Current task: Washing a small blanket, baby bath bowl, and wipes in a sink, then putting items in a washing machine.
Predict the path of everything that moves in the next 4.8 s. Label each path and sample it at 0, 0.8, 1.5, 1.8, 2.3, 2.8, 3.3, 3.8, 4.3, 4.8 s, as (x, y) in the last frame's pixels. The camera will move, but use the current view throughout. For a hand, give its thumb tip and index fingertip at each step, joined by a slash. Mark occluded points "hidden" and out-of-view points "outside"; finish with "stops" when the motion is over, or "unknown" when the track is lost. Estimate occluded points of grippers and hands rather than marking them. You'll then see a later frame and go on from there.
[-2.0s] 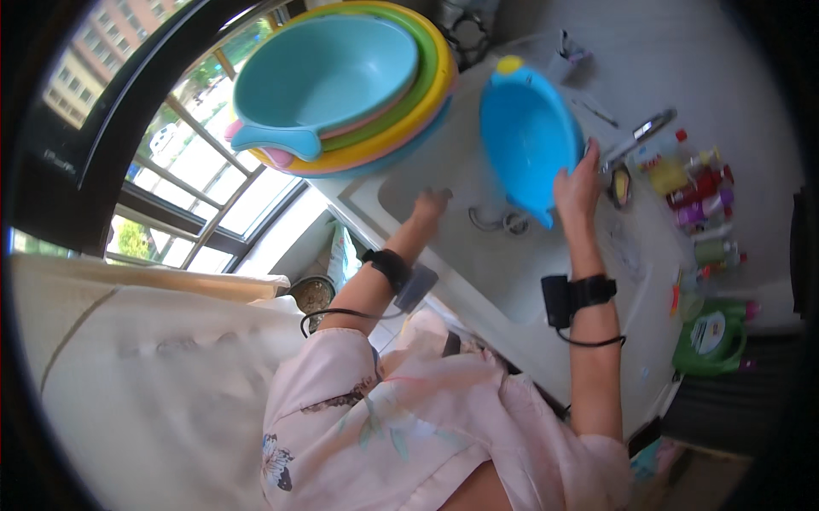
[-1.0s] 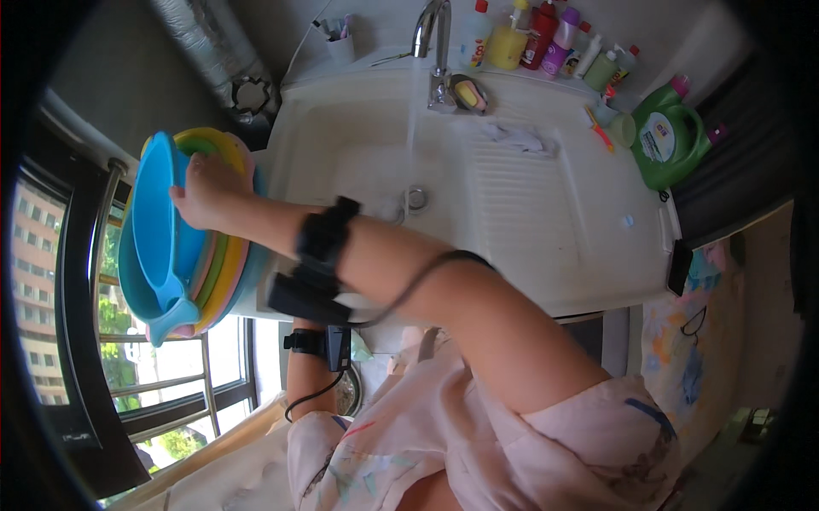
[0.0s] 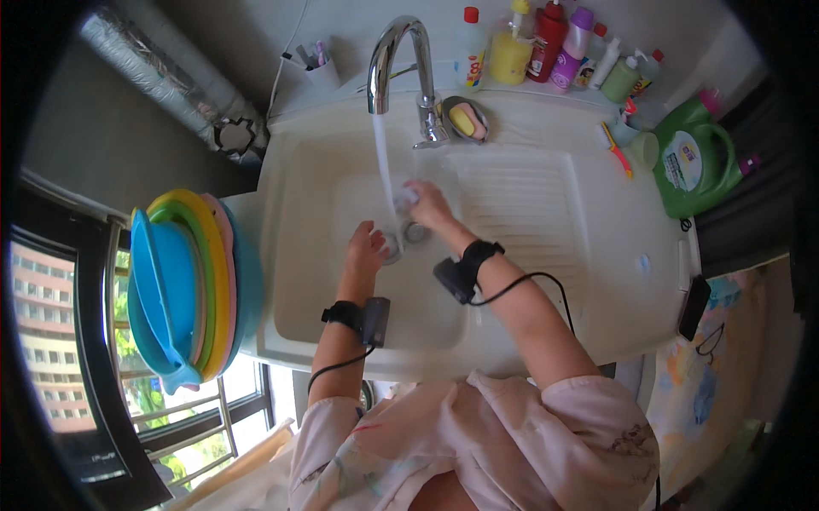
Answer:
small white wiping cloth: (407, 198) (392, 218) (408, 209) (408, 220) (408, 215) (398, 217) (433, 228) (576, 312) (587, 281) (559, 178)
left hand: (368, 222)/(376, 224) (379, 204)/(402, 205) (407, 189)/(419, 192) (412, 205)/(417, 208) (400, 199)/(401, 195) (377, 197)/(392, 208) (423, 220)/(424, 211) (484, 297)/(492, 284) (410, 243)/(412, 245) (398, 240)/(402, 244)
right hand: (408, 200)/(409, 183) (394, 210)/(387, 210) (402, 194)/(410, 193) (415, 200)/(406, 199) (414, 153)/(416, 157) (398, 214)/(402, 211) (431, 235)/(439, 224) (607, 303)/(618, 293) (560, 291)/(591, 277) (542, 193)/(563, 176)

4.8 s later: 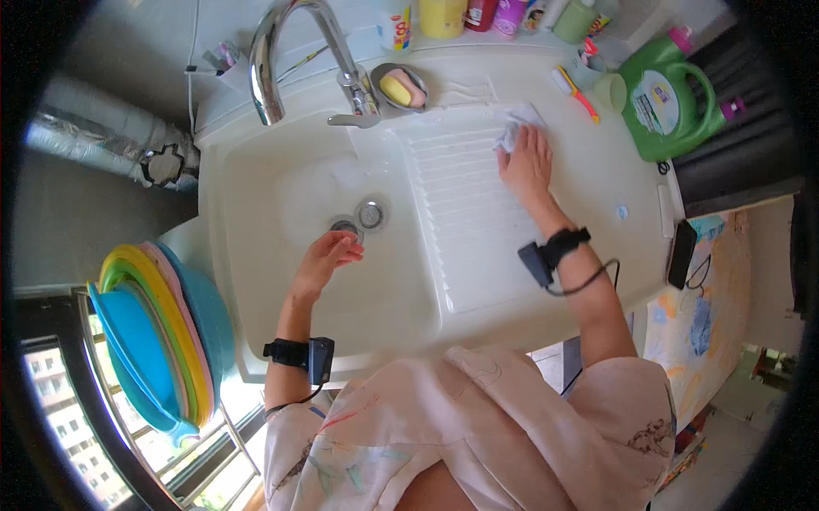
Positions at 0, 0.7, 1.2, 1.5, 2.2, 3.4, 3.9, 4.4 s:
small white wiping cloth: (518, 130) (419, 128) (406, 157) (503, 123) (415, 166) (425, 222) (529, 241) (378, 207)
left hand: (349, 235)/(355, 236) (334, 249)/(341, 248) (317, 260)/(325, 257) (327, 256)/(334, 253) (319, 262)/(328, 257) (332, 264)/(341, 260) (313, 276)/(322, 272) (307, 264)/(318, 256)
right hand: (501, 149)/(523, 127) (426, 133)/(424, 119) (420, 145)/(417, 126) (492, 139)/(514, 116) (422, 164)/(406, 149) (450, 223)/(421, 211) (531, 262)/(524, 233) (398, 200)/(374, 163)

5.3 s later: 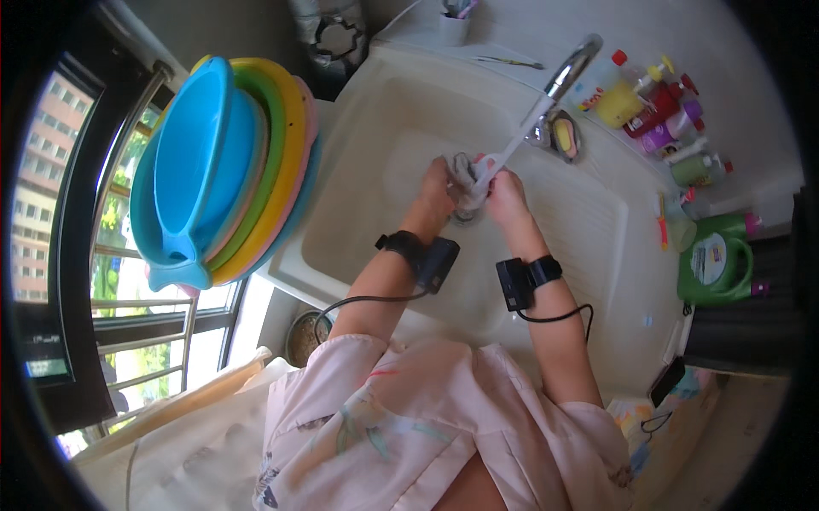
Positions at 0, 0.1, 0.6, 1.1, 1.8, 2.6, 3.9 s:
small white wiping cloth: (471, 176) (489, 181) (498, 183) (479, 173) (471, 182) (464, 201) (457, 197)
gray soap dish with soap bars: (564, 135) (564, 135) (564, 135) (564, 135) (564, 135) (565, 134) (645, 230)
left hand: (442, 156)/(457, 160) (462, 166)/(473, 176) (482, 171)/(497, 184) (478, 172)/(486, 176) (446, 166)/(474, 172) (460, 163)/(468, 177) (460, 173)/(465, 176)
right hand: (490, 159)/(476, 157) (500, 164)/(494, 160) (509, 170)/(502, 157) (488, 176)/(473, 172) (473, 168)/(466, 173) (552, 150)/(579, 131) (630, 236)/(657, 227)

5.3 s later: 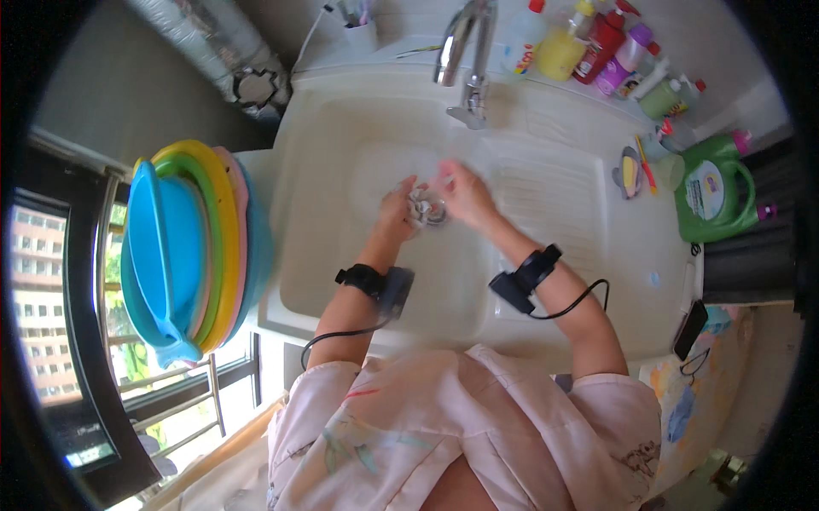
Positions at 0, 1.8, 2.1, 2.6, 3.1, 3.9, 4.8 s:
small white wiping cloth: (421, 206) (522, 118) (529, 158) (518, 145) (573, 169) (573, 212) (496, 168)
left hand: (405, 179)/(418, 178) (360, 228)/(368, 228) (363, 223)/(371, 225) (373, 223)/(380, 224) (366, 223)/(373, 221) (360, 234)/(369, 231) (347, 246)/(357, 241)
right hand: (432, 180)/(441, 168) (482, 122)/(483, 101) (537, 167)/(527, 157) (502, 156)/(511, 144) (583, 189)/(579, 170) (577, 212)/(584, 191) (495, 185)/(481, 173)

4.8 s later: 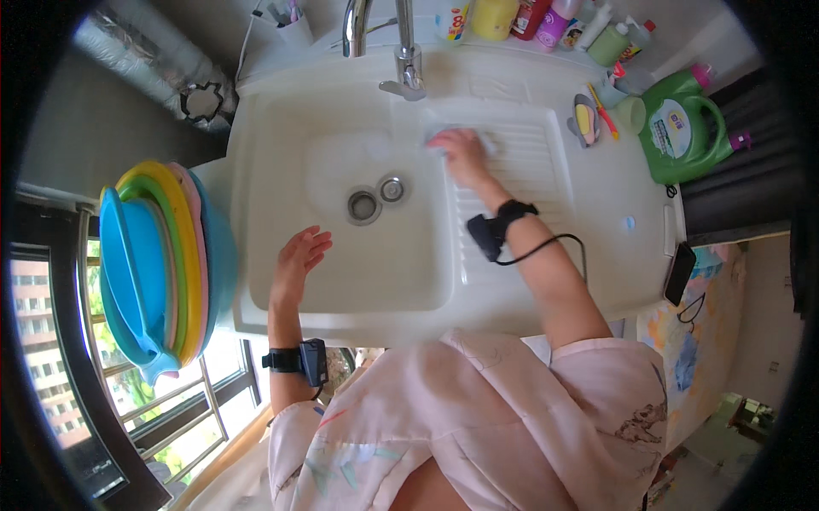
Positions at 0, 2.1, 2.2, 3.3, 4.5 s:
small white wiping cloth: (453, 138) (368, 301) (341, 311) (261, 162) (261, 158)
left hand: (311, 231)/(322, 226) (285, 272)/(290, 259) (293, 272)/(297, 259) (282, 300)/(280, 286) (278, 292)/(278, 277)
right hand: (455, 154)/(438, 144) (394, 334)/(359, 333) (370, 332)/(336, 331) (278, 156)/(257, 158) (269, 153)/(256, 152)

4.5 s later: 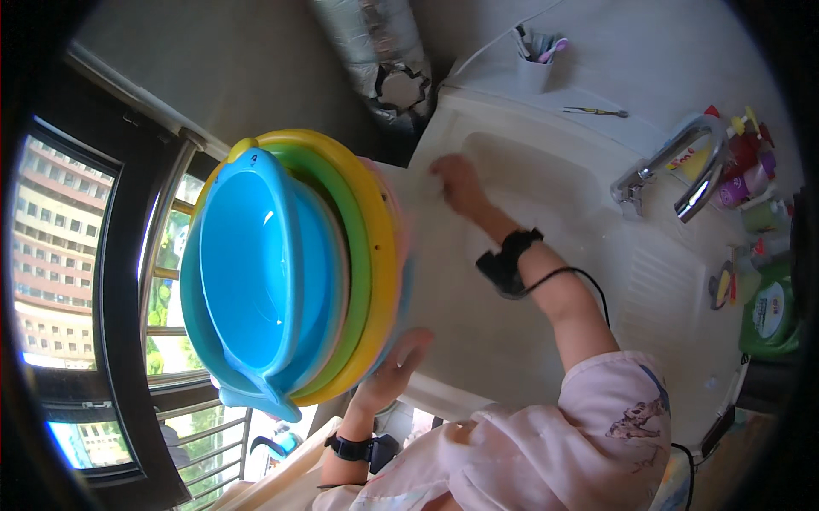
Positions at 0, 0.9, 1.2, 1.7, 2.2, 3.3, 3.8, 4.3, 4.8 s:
small white wiping cloth: (436, 183) (585, 162) (592, 165) (599, 242) (626, 256) (409, 310) (542, 277) (553, 257) (557, 265)
left hand: (417, 350)/(424, 335) (439, 344)/(445, 328) (448, 351)/(455, 339) (463, 338)/(469, 323) (529, 263)/(531, 260) (405, 334)/(403, 318) (526, 286)/(527, 275) (545, 261)/(534, 243) (553, 253)/(550, 258)
right hand: (446, 181)/(433, 173) (572, 177)/(568, 161) (587, 177)/(588, 169) (619, 249)/(617, 213) (630, 258)/(633, 222) (410, 323)/(397, 299) (557, 261)/(549, 261) (558, 267)/(565, 264) (566, 272)/(566, 267)

